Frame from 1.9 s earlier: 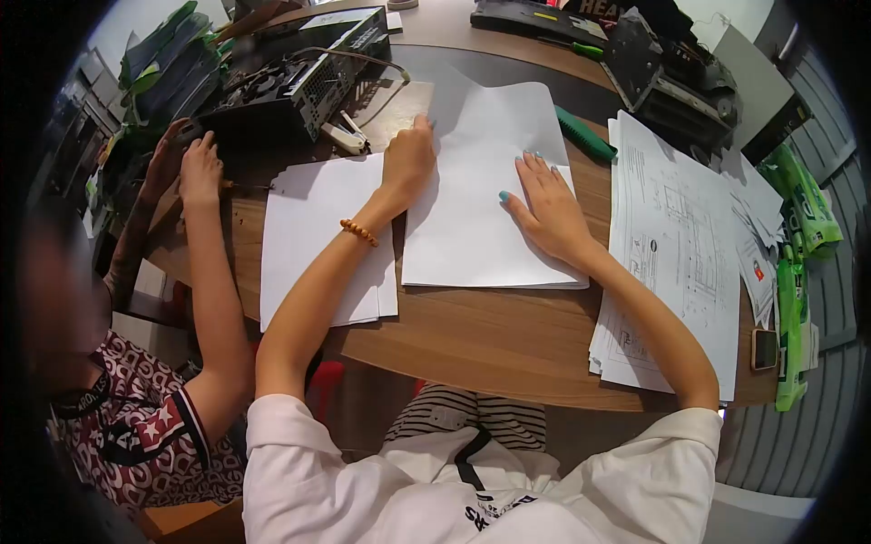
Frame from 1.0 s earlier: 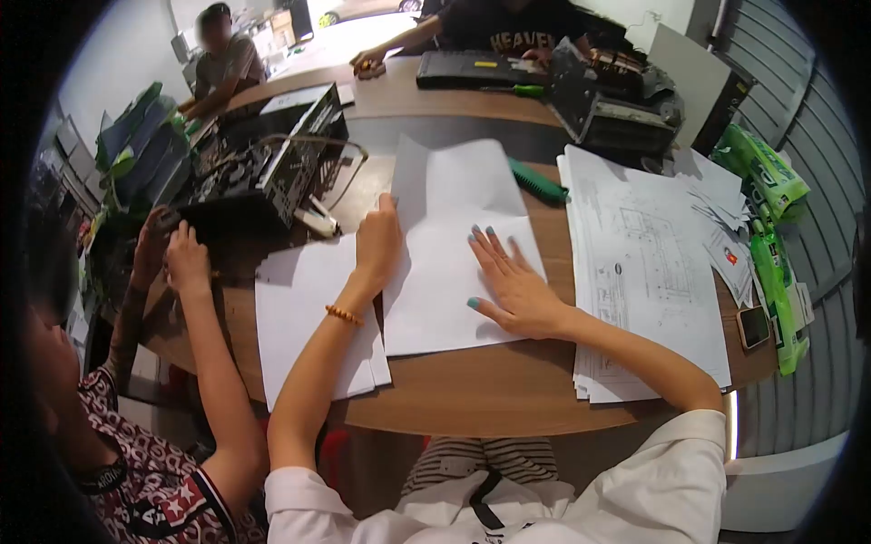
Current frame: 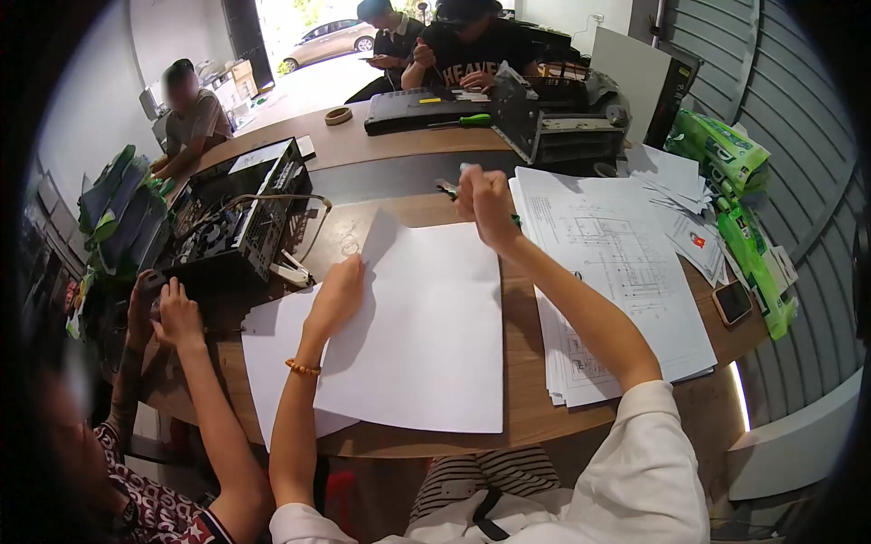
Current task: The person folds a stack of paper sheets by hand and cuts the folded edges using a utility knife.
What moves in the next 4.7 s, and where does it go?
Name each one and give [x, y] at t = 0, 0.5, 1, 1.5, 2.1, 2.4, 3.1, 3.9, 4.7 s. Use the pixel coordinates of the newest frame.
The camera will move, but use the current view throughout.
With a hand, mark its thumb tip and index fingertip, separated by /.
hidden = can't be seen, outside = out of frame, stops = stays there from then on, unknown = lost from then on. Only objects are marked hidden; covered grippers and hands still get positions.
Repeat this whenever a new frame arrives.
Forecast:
folded stack of blank white paper: [419, 324] [402, 326] [383, 322] [388, 286] stops
green utility knife: [476, 201] [476, 201] [473, 201] [475, 211] [571, 354] [575, 365] [546, 366] hidden [551, 364]
left hand: [361, 261]/[356, 269] [348, 257]/[342, 263] [334, 254]/[328, 262] [313, 250]/[311, 261] [295, 241]/[291, 246] [311, 285]/[308, 276] [407, 342]/[408, 328] [431, 294]/[410, 261] [436, 295]/[415, 268]
right hand: [464, 172]/[482, 202] [459, 197]/[480, 219] [449, 186]/[461, 193] [485, 224]/[495, 208] [586, 360]/[590, 338] [588, 373]/[591, 351] [561, 377]/[565, 351] [652, 273]/[652, 238] [576, 367]/[575, 347]

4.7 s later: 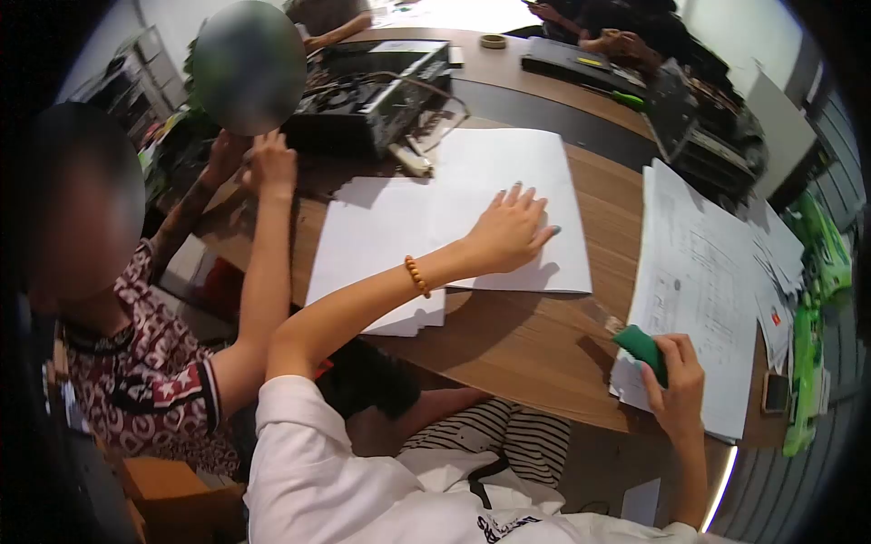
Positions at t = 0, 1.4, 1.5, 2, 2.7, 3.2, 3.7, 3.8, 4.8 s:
green utility knife: [637, 345] [622, 323] [621, 320] [632, 298] [628, 308] [630, 310] [621, 324] [620, 324] hidden
right hand: [649, 363]/[659, 343] [626, 343]/[644, 319] [625, 342]/[643, 317] [640, 322]/[654, 301] [634, 330]/[648, 305] [637, 328]/[648, 305] [628, 343]/[638, 317] [629, 344]/[638, 317] [573, 187]/[559, 189]

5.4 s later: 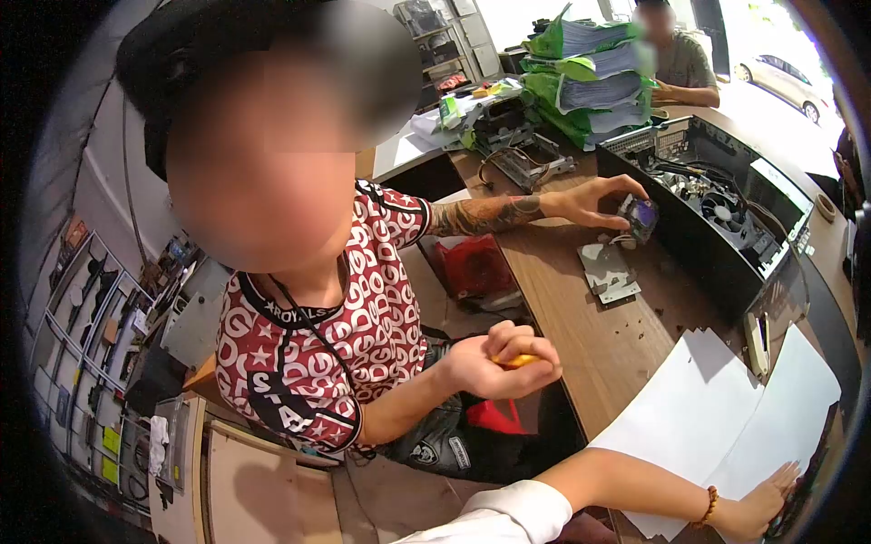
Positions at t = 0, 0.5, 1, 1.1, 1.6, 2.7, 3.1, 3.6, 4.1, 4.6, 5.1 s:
left hand: [766, 531]/[782, 505] [762, 527]/[792, 479] unknown

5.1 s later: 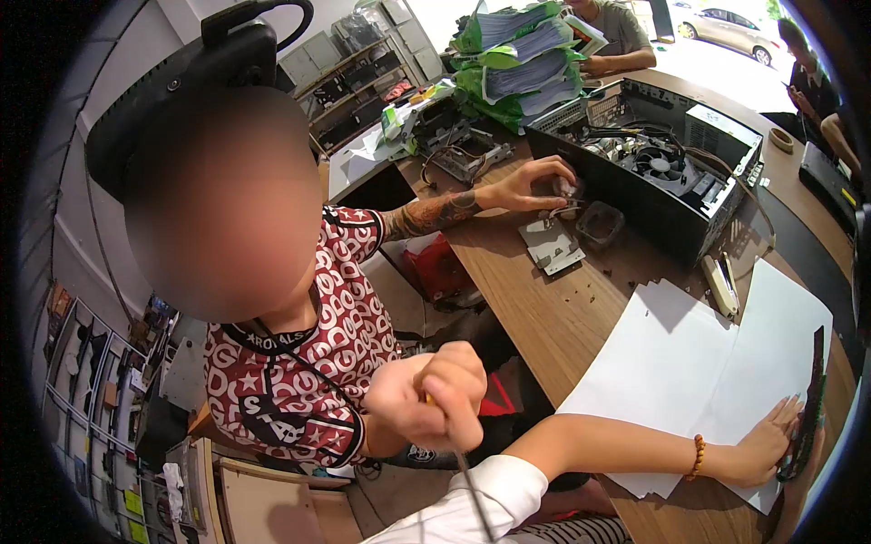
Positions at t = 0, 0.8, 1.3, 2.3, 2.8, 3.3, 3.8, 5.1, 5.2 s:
folded stack of blank white paper: [769, 370] [769, 370] [772, 372] [776, 394] [788, 408] hidden hidden [780, 400] [778, 399]

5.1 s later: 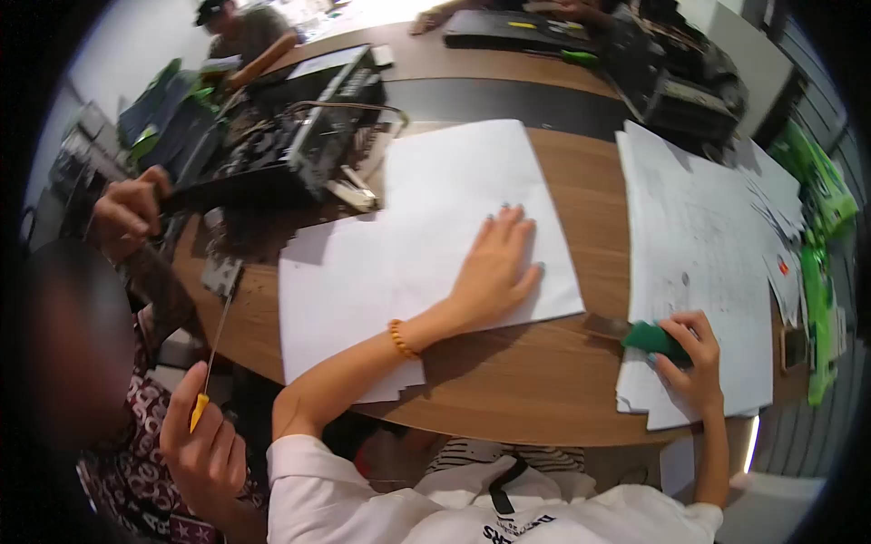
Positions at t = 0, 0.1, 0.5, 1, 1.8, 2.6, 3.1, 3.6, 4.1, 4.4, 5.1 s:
green utility knife: [648, 339] [646, 338] [647, 338] [650, 337] [647, 337] [655, 333] [654, 332] [653, 332] [652, 333] [663, 318] [635, 328]
right hand: [659, 360]/[665, 327] [661, 361]/[667, 327] [655, 351]/[662, 325] [654, 348]/[664, 324] [653, 348]/[661, 323] [668, 356]/[670, 322] [669, 356]/[670, 323] [669, 357]/[671, 323] [665, 358]/[670, 323] [670, 341]/[678, 312] [650, 350]/[657, 315]

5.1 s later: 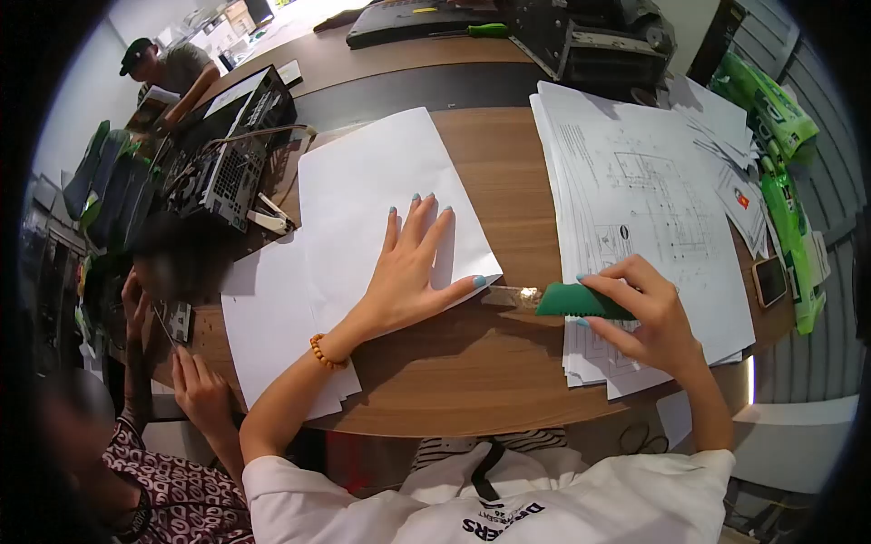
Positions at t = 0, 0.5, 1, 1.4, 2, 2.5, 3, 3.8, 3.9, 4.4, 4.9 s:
green utility knife: [572, 301] [556, 301] [549, 289] [523, 238] [512, 243] [519, 224] [535, 215] [573, 225] [579, 230] [585, 246] [526, 223]
right hand: [594, 321]/[593, 284] [574, 325]/[579, 290] [568, 310]/[573, 279] [543, 256]/[545, 226] [523, 264]/[538, 242] [534, 241]/[541, 215] [548, 237]/[554, 211] [588, 244]/[592, 219] [596, 248]/[599, 221] [604, 267]/[604, 240] [543, 241]/[547, 215]

